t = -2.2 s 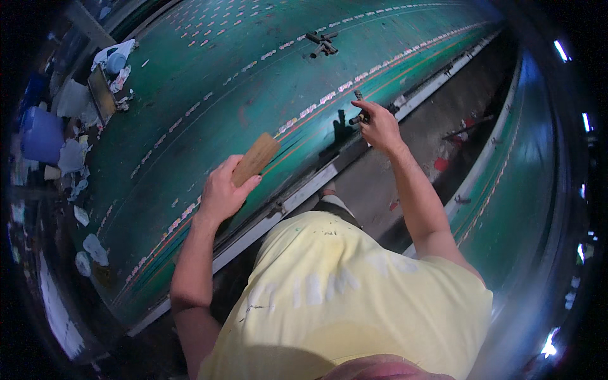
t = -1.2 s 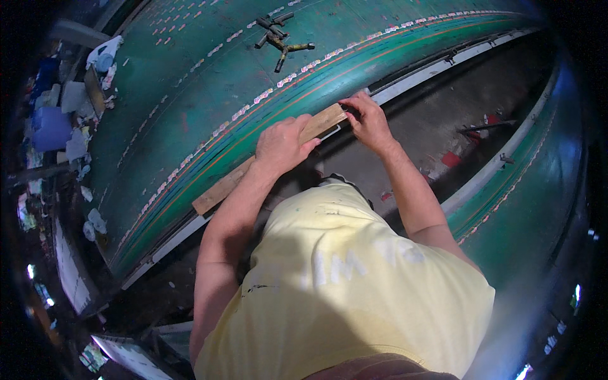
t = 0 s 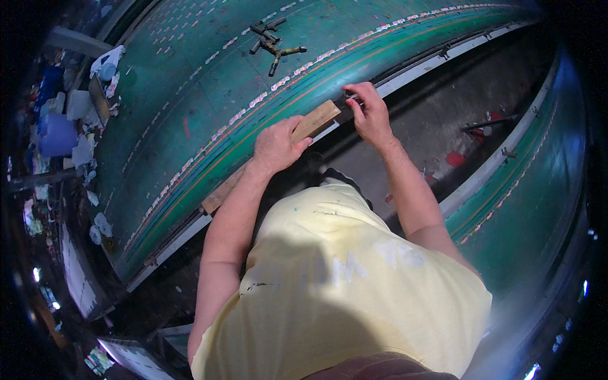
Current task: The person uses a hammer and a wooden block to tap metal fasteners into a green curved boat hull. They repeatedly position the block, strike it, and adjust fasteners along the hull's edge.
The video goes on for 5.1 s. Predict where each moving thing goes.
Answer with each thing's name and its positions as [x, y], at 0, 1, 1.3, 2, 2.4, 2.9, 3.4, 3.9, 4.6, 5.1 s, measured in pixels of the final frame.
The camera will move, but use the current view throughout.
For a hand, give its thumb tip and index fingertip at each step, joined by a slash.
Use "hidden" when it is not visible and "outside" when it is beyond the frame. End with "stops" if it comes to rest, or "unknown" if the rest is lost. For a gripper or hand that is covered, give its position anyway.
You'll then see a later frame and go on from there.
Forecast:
long wooden block: [272, 155] [268, 155] [269, 154] [269, 156] [268, 154] [267, 153] [266, 162] [275, 167] [269, 156] [276, 146]
Y-shaped socket wrench: [278, 53] [278, 53] [278, 53] [278, 53] [278, 53] [278, 53] [278, 53] [300, 64] [363, 148] [358, 135]
metal rail stop clamp: [350, 96] [339, 103] [337, 109] [339, 111] [340, 111] hidden hidden hidden hidden hidden
left hand: [309, 141]/[301, 120] [336, 116]/[340, 85] [334, 117]/[343, 99] [334, 116]/[340, 101] [336, 117]/[336, 104] [335, 115]/[335, 102] [336, 119]/[334, 114] [350, 116]/[347, 115] [342, 107]/[343, 101] [335, 112]/[336, 106]
right hand: [349, 101]/[345, 88] [342, 113]/[338, 96] [341, 119]/[344, 114] [341, 117]/[344, 115] [341, 118]/[344, 115] [341, 118]/[345, 117] [324, 72]/[319, 63] [309, 61]/[304, 49] [368, 152]/[366, 135] [363, 142]/[358, 128]

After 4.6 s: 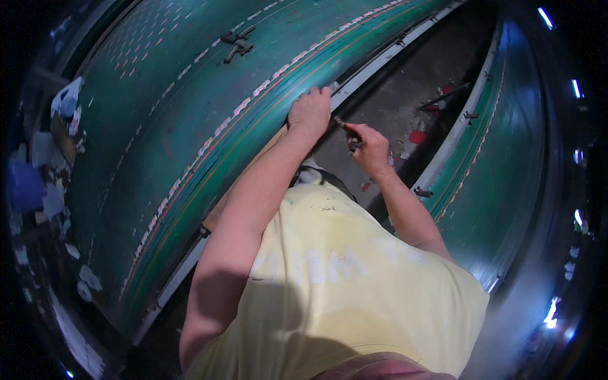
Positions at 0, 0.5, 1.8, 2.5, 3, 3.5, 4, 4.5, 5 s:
long wooden block: [257, 163] [263, 151] [261, 158] stops
Y-shaped socket wrench: [351, 135] [343, 124] [339, 130] [337, 127] [339, 125] [338, 124] [339, 124] [339, 127] [351, 133]
left hand: [321, 103]/[320, 97] [314, 109]/[314, 103] [311, 115]/[313, 104] [310, 116]/[313, 103] [312, 116]/[316, 88] [314, 114]/[320, 92] [316, 115]/[319, 100] [320, 117]/[321, 103] [312, 119]/[300, 110]
right hand: [352, 139]/[348, 124] [346, 132]/[339, 119] [334, 132]/[336, 126] [331, 126]/[330, 137] [335, 129]/[340, 128] [334, 129]/[341, 128] [331, 128]/[336, 122] [331, 128]/[335, 135] [342, 130]/[346, 137]

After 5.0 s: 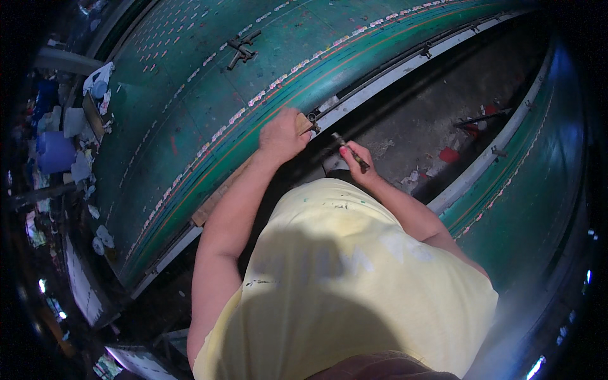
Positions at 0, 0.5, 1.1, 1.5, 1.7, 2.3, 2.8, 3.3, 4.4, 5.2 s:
long wooden block: [249, 165] [251, 166] [249, 170] [182, 143] [183, 149] [244, 77] [357, 22] [322, 21] [377, 74] [370, 78]
Y-shaped socket wrench: [351, 152] [375, 119] [342, 118] [348, 101] [350, 104] [355, 95] [415, 22] [420, 10] stops
bunch of metal fasteners: [241, 50] [241, 50] [241, 50] [241, 50] [241, 50] [241, 50] [373, 7] stops
metal rail stop clamp: [426, 51] [426, 51] [426, 51] [426, 51] [426, 51] [426, 51] [426, 51] [426, 51] [434, 40] [430, 45]
left hand: [307, 134]/[297, 123] [308, 140]/[296, 129] [300, 140]/[292, 120] [188, 162]/[169, 151] [191, 162]/[176, 153] [253, 82]/[234, 70] [365, 29]/[349, 18] [333, 33]/[317, 22] [383, 85]/[377, 65] [375, 91]/[368, 69]
right hand: [343, 147]/[347, 154] [358, 113]/[358, 118] [334, 123]/[334, 120] [334, 101]/[333, 101] [336, 104]/[335, 105] [340, 96]/[339, 93] [415, 29]/[412, 16] [410, 26]/[408, 25] [430, 47]/[429, 37] [427, 52]/[424, 41]

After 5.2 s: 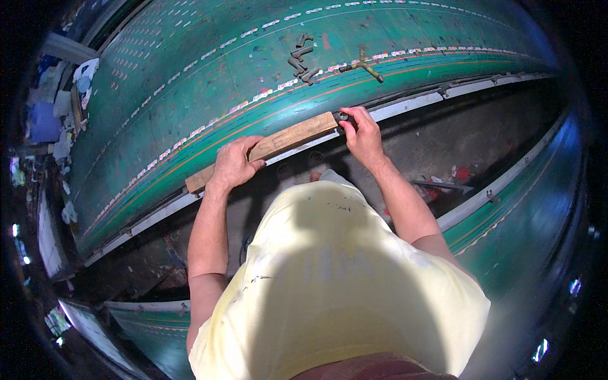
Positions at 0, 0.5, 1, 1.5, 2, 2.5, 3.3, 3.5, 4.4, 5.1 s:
Y-shaped socket wrench: [362, 64] [362, 64] [362, 64] [362, 64] [362, 65] [377, 114] [349, 150] stops
left hand: [263, 164]/[262, 140] [284, 155]/[285, 130] [329, 130]/[342, 111] [329, 130]/[337, 118] [328, 132]/[339, 118] [327, 131]/[338, 120] [330, 128]/[336, 119] [331, 128]/[337, 120] [327, 130]/[342, 114] [329, 128]/[337, 119]
right hand: [345, 122]/[343, 110] [344, 124]/[339, 112] [341, 132]/[344, 120] [331, 130]/[334, 135] [365, 76]/[364, 66] [371, 116]/[374, 104] [343, 150]/[347, 145] [340, 150]/[342, 157] [342, 151]/[345, 141] [341, 150]/[345, 141]

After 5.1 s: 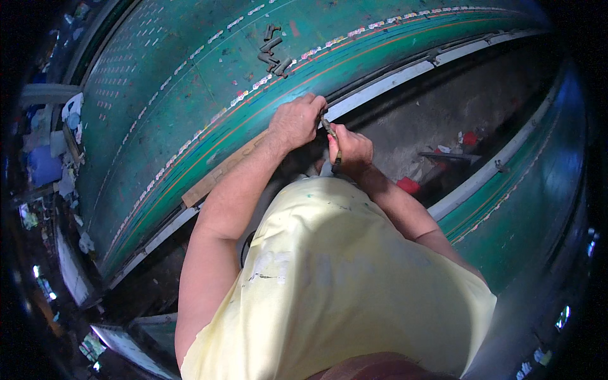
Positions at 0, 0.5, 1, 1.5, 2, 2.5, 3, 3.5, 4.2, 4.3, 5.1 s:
long wooden block: [245, 154] [246, 157] [242, 153] [250, 155] [254, 146] [241, 130] [302, 86] [340, 25] stops
Y-shaped socket wrench: [335, 141] [344, 141] [364, 138] [367, 122] [374, 132] [393, 126] [466, 58] [415, 4] stops
metal rail stop clamp: [433, 60] [433, 60] [433, 60] [433, 60] [433, 60] [433, 60] [433, 60] [433, 60] [434, 57] [435, 59] [445, 57]
left hand: [315, 119]/[321, 108] [315, 122]/[321, 111] [305, 132]/[289, 119] [310, 134]/[295, 121] [303, 126]/[289, 107] [250, 136]/[238, 121] [328, 82]/[316, 63] [370, 25]/[363, 3] [319, 118]/[308, 117] [320, 119]/[309, 119] [345, 72]/[331, 54]
right hand: [332, 138]/[334, 129] [333, 134]/[329, 137] [353, 132]/[360, 118] [351, 120]/[351, 124] [364, 128]/[360, 136] [383, 123]/[381, 119] [461, 65]/[457, 45] [421, 10]/outside [428, 65]/[428, 53] [430, 64]/[430, 55] [439, 60]/[442, 52]

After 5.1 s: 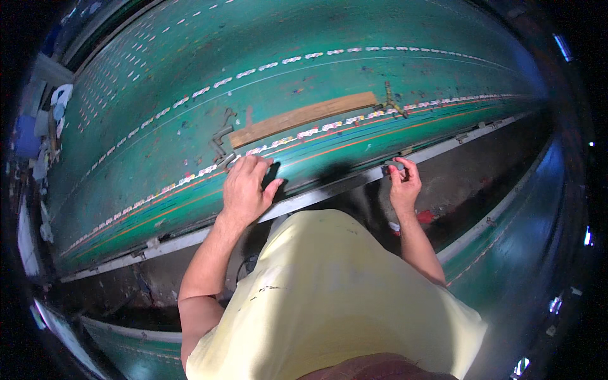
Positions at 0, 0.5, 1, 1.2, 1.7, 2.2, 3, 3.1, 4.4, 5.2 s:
long wooden block: [304, 115] [299, 115] [346, 177] [332, 180] [322, 182] stops
Y-shaped socket wrench: [390, 103] [390, 103] [390, 103] [390, 103] [390, 103] [390, 103] [390, 103] [390, 103] [390, 109] [430, 171]
metal rail stop clamp: [395, 168] [425, 158] [430, 154] [422, 159] [407, 161] [401, 160] stops
left hand: [279, 182]/[269, 163] [316, 123]/[307, 102] [359, 186]/[351, 164] [346, 188]/[337, 168] [337, 190]/[328, 170] [336, 190]/[327, 170] [385, 171]/[393, 154] [385, 171]/[393, 153] [379, 170]/[392, 133] [376, 170]/[389, 129]
right hand: [391, 166]/[396, 158] [418, 162]/[422, 151] [418, 160]/[421, 148] [412, 164]/[414, 152] [398, 163]/[398, 153] [394, 162]/[393, 153] [384, 169]/[382, 171] [384, 168]/[382, 171] [390, 114]/[386, 105] [418, 173]/[419, 173]

